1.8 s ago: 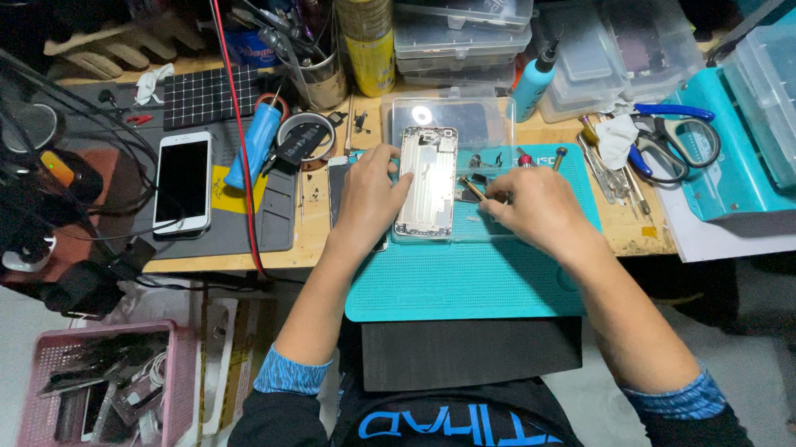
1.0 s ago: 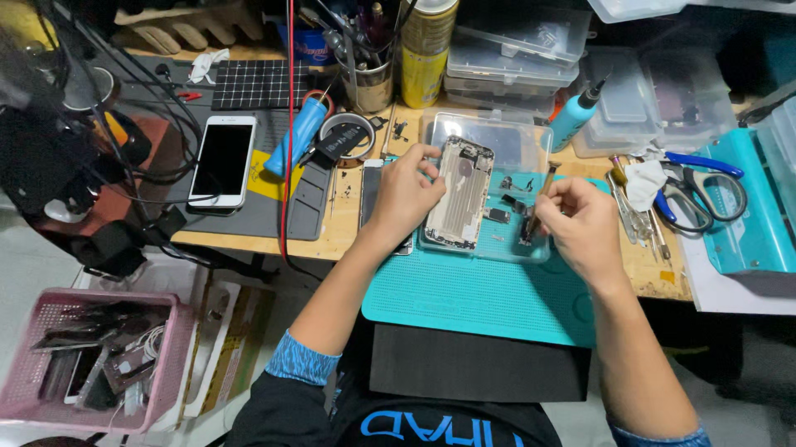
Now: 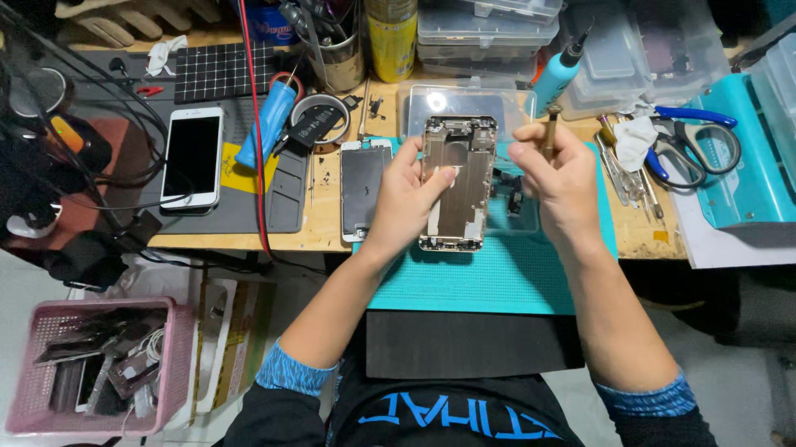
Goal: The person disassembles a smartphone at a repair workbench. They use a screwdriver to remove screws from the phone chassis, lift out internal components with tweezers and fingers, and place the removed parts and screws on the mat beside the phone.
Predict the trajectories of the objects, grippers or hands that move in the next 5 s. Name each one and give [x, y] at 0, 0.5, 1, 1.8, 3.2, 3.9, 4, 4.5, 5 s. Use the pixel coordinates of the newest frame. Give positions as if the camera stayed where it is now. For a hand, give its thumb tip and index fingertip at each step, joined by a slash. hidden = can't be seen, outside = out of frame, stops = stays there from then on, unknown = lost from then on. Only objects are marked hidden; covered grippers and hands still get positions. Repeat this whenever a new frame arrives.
silver phone chassis: [455, 184] [473, 216] [466, 227] [466, 231] [433, 196] [420, 189] [430, 196] stops
brass precision screwdriver: [550, 134] [526, 156] [521, 160] [535, 161] [525, 146] [548, 124] [539, 124] [536, 142] [535, 156]
small black flex cable component: hidden hidden hidden hidden hidden [506, 143] [494, 144] [487, 165] [486, 182]
left hand: [453, 170]/[449, 147] [468, 180]/[466, 181] [462, 180]/[464, 184] [462, 178]/[479, 174] [440, 153]/[435, 151] [426, 145]/[425, 141] [440, 152]/[437, 150] [479, 197]/[478, 178] [477, 186]/[473, 177]
right hand: [516, 149]/[520, 140] [484, 177]/[486, 167] [484, 181]/[485, 174] [495, 175]/[499, 174] [506, 162]/[511, 152] [513, 135]/[520, 139] [510, 135]/[508, 141] [507, 154]/[497, 164] [503, 170]/[494, 165]

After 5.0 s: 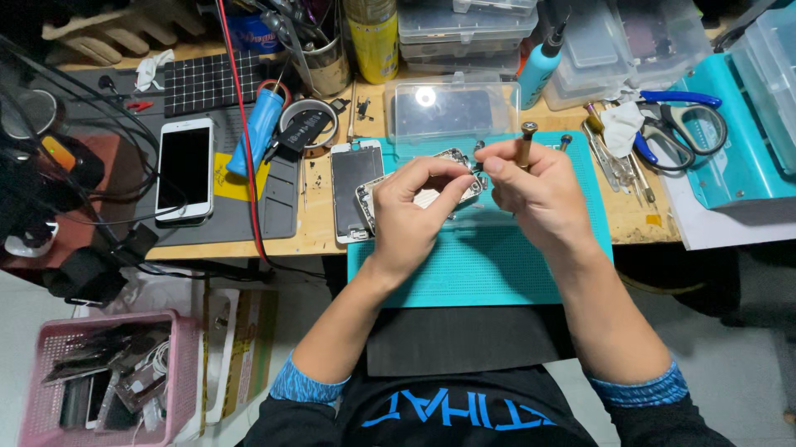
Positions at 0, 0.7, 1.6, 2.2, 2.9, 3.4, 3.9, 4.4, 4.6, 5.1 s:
silver phone chassis: [420, 195] [420, 195] [420, 195] [420, 195] [420, 195] [420, 195] [420, 195] [429, 189] [425, 191] [450, 203]
brass precision screwdriver: [525, 148] [521, 160] [539, 168] [518, 145] [541, 177] [506, 186] [513, 182] [508, 174] [500, 172] [513, 175]
small black flex cable component: [478, 176] [476, 190] [483, 177] [488, 170] [480, 171] [466, 183] [474, 180] [465, 185] [461, 182] [485, 198]
left hand: [469, 181]/[464, 173] [463, 195]/[465, 180] [468, 188]/[465, 177] [474, 186]/[475, 174] [472, 188]/[476, 178] [476, 197]/[487, 164] [467, 183]/[469, 168] [430, 160]/[425, 150] [432, 150]/[430, 150] [445, 170]/[453, 162]
right hand: [494, 164]/[485, 159] [488, 182]/[474, 176] [501, 183]/[497, 154] [500, 156]/[480, 161] [490, 185]/[488, 170] [500, 182]/[485, 158] [482, 176]/[484, 162] [477, 177]/[479, 162] [470, 174]/[474, 160] [498, 172]/[495, 143]

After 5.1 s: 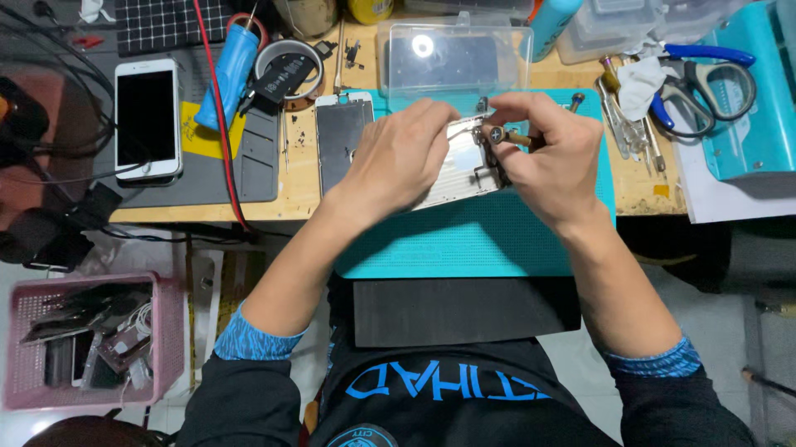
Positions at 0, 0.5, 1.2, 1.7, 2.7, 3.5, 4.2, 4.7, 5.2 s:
silver phone chassis: [448, 168] [446, 180] [437, 181] [425, 174] [437, 182] [436, 183] [439, 183] [438, 195] [439, 201]
brass precision screwdriver: [515, 138] [508, 139] [497, 150] [497, 139] [509, 127] [498, 134] [504, 132] [502, 137] [491, 144]
small black flex cable component: [484, 161] [483, 158] [479, 163] [479, 157] [470, 152] [467, 146] [468, 141] [467, 150] [459, 157]
left hand: [442, 129]/[450, 120] [467, 141]/[437, 141] [473, 130]/[438, 137] [478, 123]/[441, 125] [464, 139]/[427, 145] [452, 142]/[435, 143] [450, 149]/[440, 131] [447, 148]/[434, 141] [446, 154]/[420, 151]
right hand: [499, 134]/[498, 101] [493, 142]/[496, 107] [494, 138]/[493, 118] [496, 122]/[502, 120] [482, 132]/[478, 120] [478, 134]/[474, 128] [482, 129]/[472, 125] [477, 141]/[473, 143] [467, 148]/[465, 153]

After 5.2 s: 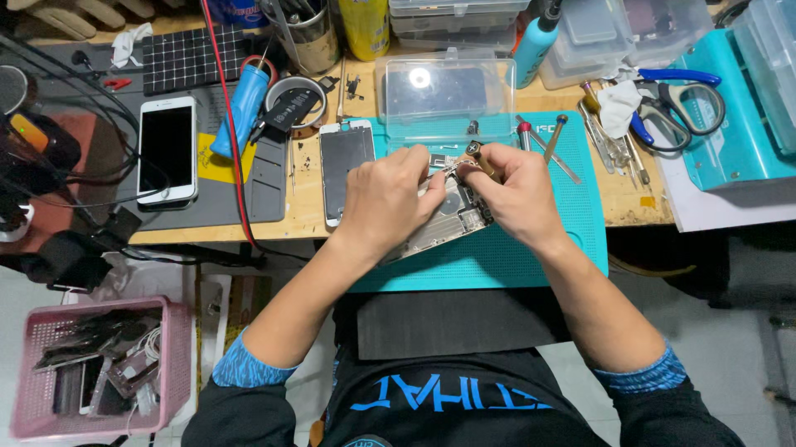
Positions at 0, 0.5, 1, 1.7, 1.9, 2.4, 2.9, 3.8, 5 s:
silver phone chassis: [435, 216] [432, 220] [432, 215] [434, 216] [436, 215] [432, 222] [431, 237] stops
brass precision screwdriver: [485, 164] [484, 167] [486, 165] [485, 163] [484, 163] [485, 167] [490, 180] [496, 179] [485, 177]
small black flex cable component: [455, 178] [452, 180] [453, 177] [454, 179] [453, 177] [456, 185] [464, 203] [460, 205] [454, 200]
left hand: [442, 175]/[418, 173] [437, 176]/[420, 178] [431, 177]/[419, 179] [443, 182]/[431, 173] [441, 176]/[432, 172] [439, 179]/[428, 174] [451, 195]/[442, 183] [450, 195]/[432, 196] [445, 187]/[424, 190]
right hand: [463, 168]/[461, 174] [461, 172]/[459, 175] [461, 166]/[463, 178] [462, 167]/[462, 175] [460, 167]/[465, 179] [468, 175]/[462, 165] [478, 198]/[478, 188] [473, 199]/[471, 187] [463, 186]/[468, 189]

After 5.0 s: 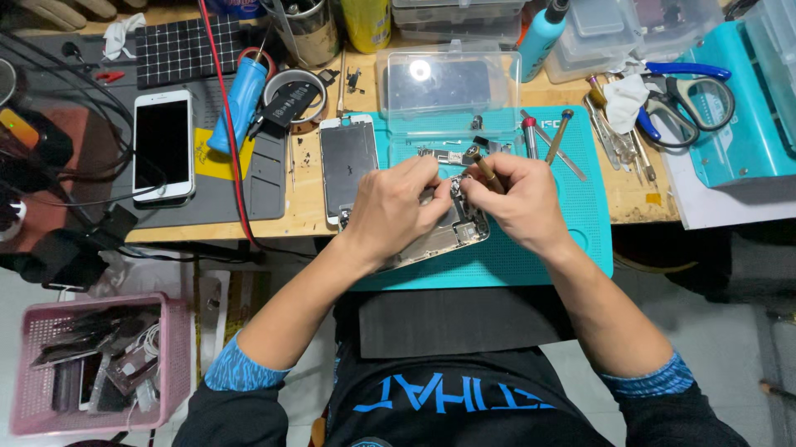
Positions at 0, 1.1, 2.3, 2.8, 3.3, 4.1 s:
silver phone chassis: [429, 231] [370, 165] [390, 174] [459, 214] stops
brass precision screwdriver: [488, 173] [508, 137] [521, 175] [531, 175] [532, 184] [529, 186]
left hand: [447, 183]/[426, 186] [359, 107]/[364, 87] [365, 132]/[364, 101] [447, 182]/[454, 166] [456, 194]/[457, 179] [454, 191]/[449, 183]
right hand: [465, 182]/[470, 185] [527, 136]/[517, 130] [505, 184]/[505, 172] [509, 184]/[509, 165] [508, 194]/[506, 174] [504, 196]/[502, 176]

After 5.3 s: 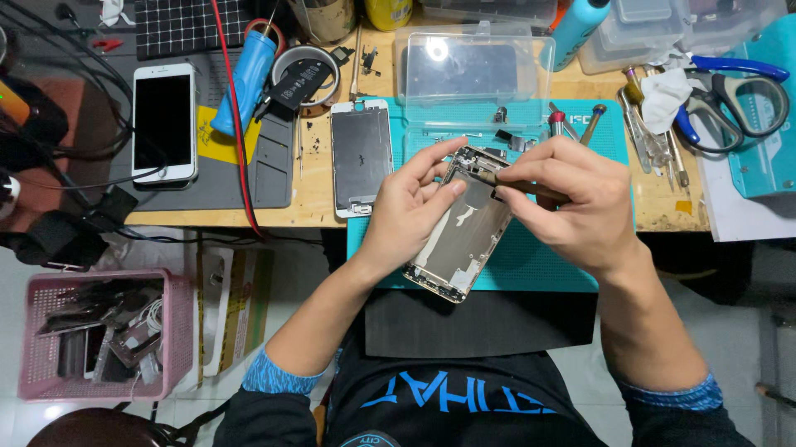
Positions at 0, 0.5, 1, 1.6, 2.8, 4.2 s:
brass precision screwdriver: [532, 189] [528, 188] [526, 189] [508, 187] [499, 187] [506, 182]
left hand: [462, 188]/[466, 141] [461, 186]/[465, 138] [459, 185]/[465, 139] [450, 170]/[459, 136] stops
right hand: [505, 190]/[504, 174] [499, 189]/[498, 171] [497, 189]/[498, 171] [486, 185]/[485, 167] [475, 186]/[483, 171] [480, 183]/[488, 165]

